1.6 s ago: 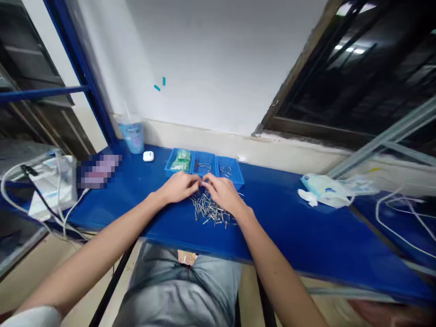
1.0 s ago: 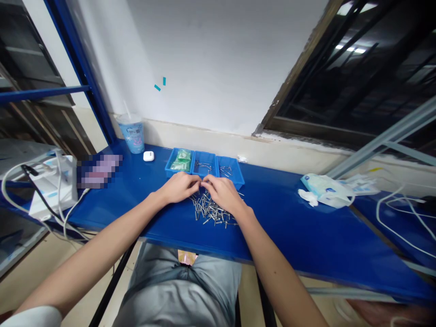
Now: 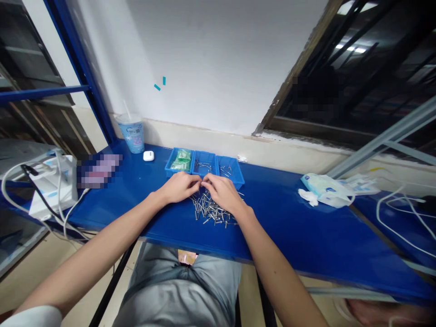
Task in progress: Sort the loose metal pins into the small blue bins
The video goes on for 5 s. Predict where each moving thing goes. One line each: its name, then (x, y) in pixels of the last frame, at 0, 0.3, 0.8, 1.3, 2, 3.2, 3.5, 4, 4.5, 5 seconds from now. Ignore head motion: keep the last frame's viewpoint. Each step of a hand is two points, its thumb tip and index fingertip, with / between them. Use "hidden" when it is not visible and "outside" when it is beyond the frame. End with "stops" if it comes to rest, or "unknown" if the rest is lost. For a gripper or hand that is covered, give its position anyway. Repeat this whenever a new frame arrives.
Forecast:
small metal pin: (202, 182) (201, 183) (226, 167) hidden hidden hidden hidden hidden hidden hidden
small metal pin: hidden hidden hidden (197, 188) (203, 179) stops
left hand: (201, 184)/(196, 190) (201, 184)/(197, 190) (201, 181)/(203, 179) (194, 187)/(195, 188) (201, 181)/(201, 180) (200, 176)/(200, 182) (199, 180)/(199, 186) stops
right hand: (203, 183)/(203, 185) (203, 184)/(202, 182) (227, 166)/(221, 164) (212, 170)/(210, 166) (206, 179)/(203, 180) (207, 177)/(205, 178) (205, 177)/(205, 181) (204, 178)/(204, 184) (204, 179)/(204, 185) (204, 180)/(202, 178)

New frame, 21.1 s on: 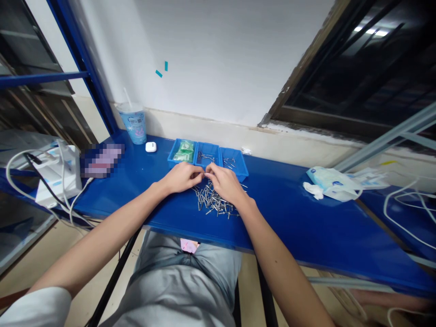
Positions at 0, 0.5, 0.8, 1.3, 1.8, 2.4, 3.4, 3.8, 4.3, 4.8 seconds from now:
left hand: (204, 175)/(198, 182) (204, 176)/(198, 182) (204, 175)/(198, 182) (204, 176)/(198, 182) (204, 176)/(198, 182) (203, 175)/(201, 178) (204, 174)/(201, 179) (203, 176)/(206, 175) (202, 176)/(200, 176) (204, 170)/(203, 170)
right hand: (206, 174)/(205, 175) (206, 173)/(205, 176) (206, 173)/(205, 177) (206, 174)/(206, 177) (206, 173)/(206, 177) (209, 172)/(206, 173) (207, 174)/(205, 175) (217, 155)/(217, 148) (207, 170)/(204, 170) (208, 170)/(204, 172)

